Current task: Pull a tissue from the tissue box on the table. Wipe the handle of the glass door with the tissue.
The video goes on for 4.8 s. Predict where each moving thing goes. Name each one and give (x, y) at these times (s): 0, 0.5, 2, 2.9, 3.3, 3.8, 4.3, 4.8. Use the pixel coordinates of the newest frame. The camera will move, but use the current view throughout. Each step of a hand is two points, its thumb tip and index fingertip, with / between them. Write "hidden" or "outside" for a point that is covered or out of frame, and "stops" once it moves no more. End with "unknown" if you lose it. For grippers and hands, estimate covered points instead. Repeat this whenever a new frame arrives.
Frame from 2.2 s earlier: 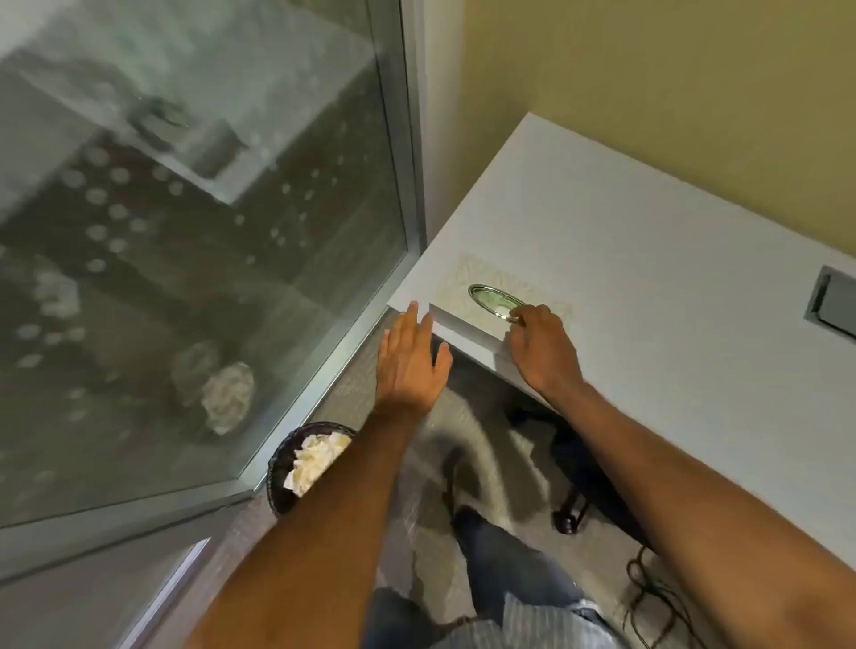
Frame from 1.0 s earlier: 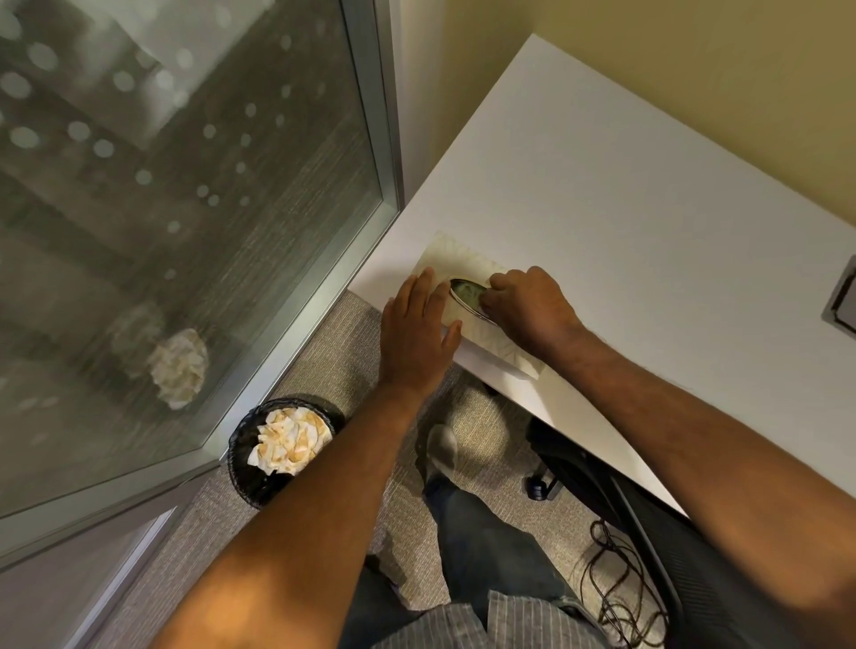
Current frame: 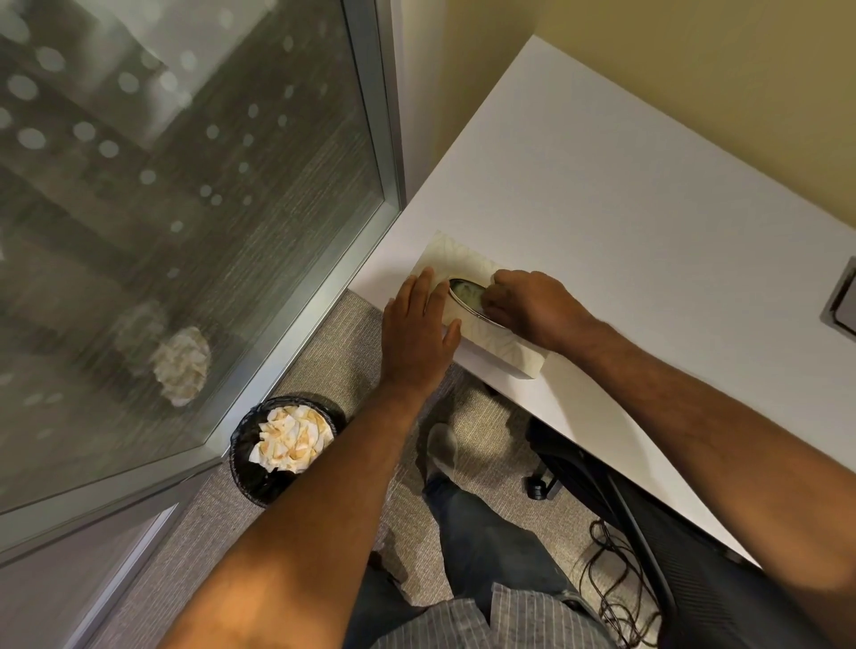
white paper tissue: hidden (497, 288) outside outside outside outside outside outside
left hand: (453, 321)/(440, 283) (451, 315)/(442, 283) outside outside outside unknown
right hand: (487, 302)/(496, 310) (527, 271)/(523, 274) outside outside outside outside outside outside

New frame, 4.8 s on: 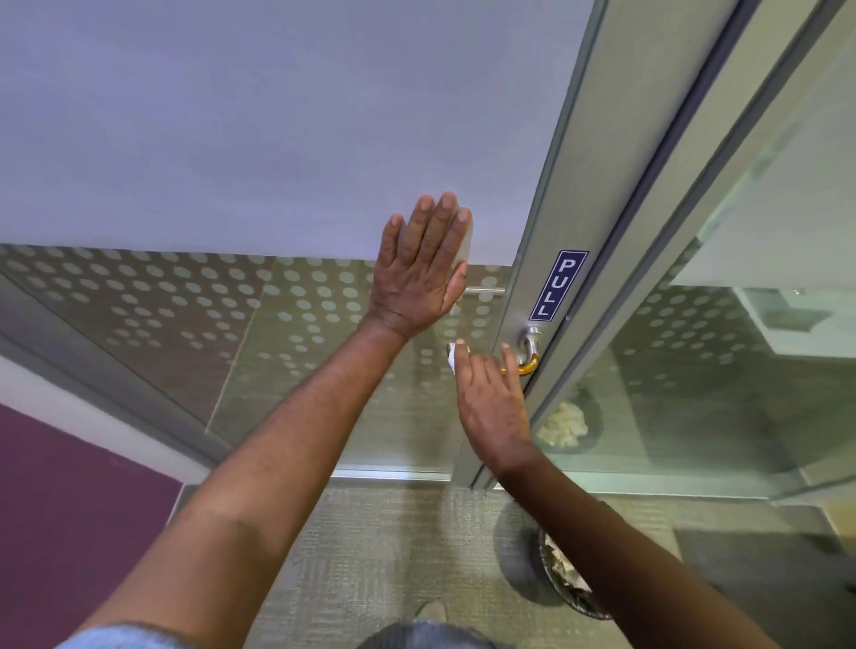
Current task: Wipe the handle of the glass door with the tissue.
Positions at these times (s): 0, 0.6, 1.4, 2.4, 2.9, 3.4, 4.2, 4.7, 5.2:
white paper tissue: (453, 356) (437, 367) (476, 374) (467, 379) (494, 384) hidden hidden (510, 359) (530, 361)
right hand: (482, 386)/(473, 344) (450, 353)/(451, 349) (482, 368)/(494, 371) (486, 375)/(481, 370) (512, 369)/(512, 368) (450, 364)/(455, 338) (469, 366)/(463, 336) (516, 396)/(512, 380) (536, 359)/(539, 362)

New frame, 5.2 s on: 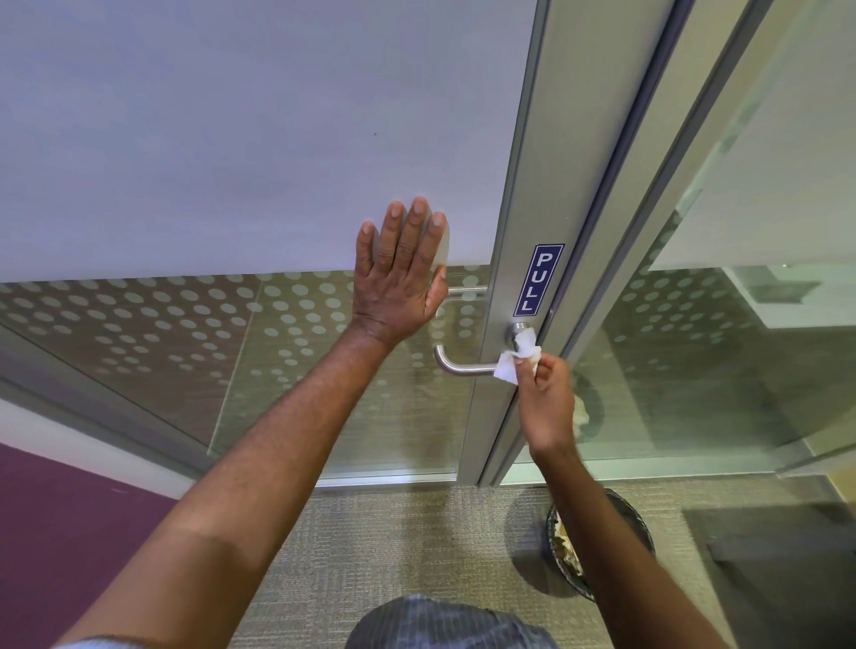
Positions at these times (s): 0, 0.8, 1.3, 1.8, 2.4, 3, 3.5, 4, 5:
white paper tissue: (518, 357) (511, 344) (518, 342) (509, 356) (510, 347) (516, 347) (514, 355) (514, 342) (502, 369)
right hand: (523, 355)/(526, 358) (510, 340)/(499, 349) (522, 334)/(507, 338) (502, 357)/(494, 354) (505, 348)/(492, 351) (515, 351)/(499, 351) (508, 349)/(498, 346) (512, 336)/(504, 336) (495, 396)/(502, 346)

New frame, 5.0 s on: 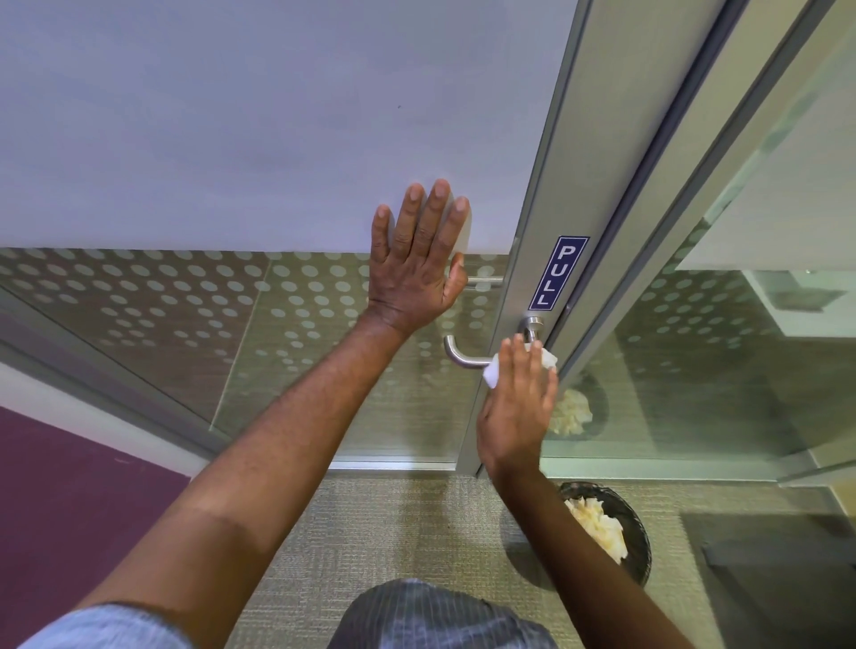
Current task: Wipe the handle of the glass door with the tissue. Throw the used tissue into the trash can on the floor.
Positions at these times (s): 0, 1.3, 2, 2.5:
white paper tissue: (514, 364) (596, 401) (694, 519) (681, 532)
left hand: (453, 252)/(451, 193) (495, 281)/(481, 222) (643, 478)/(636, 440) (621, 508)/(610, 471)
right hand: (504, 391)/(515, 340) (618, 401)/(628, 401) (704, 519)/(700, 521) (706, 548)/(692, 534)

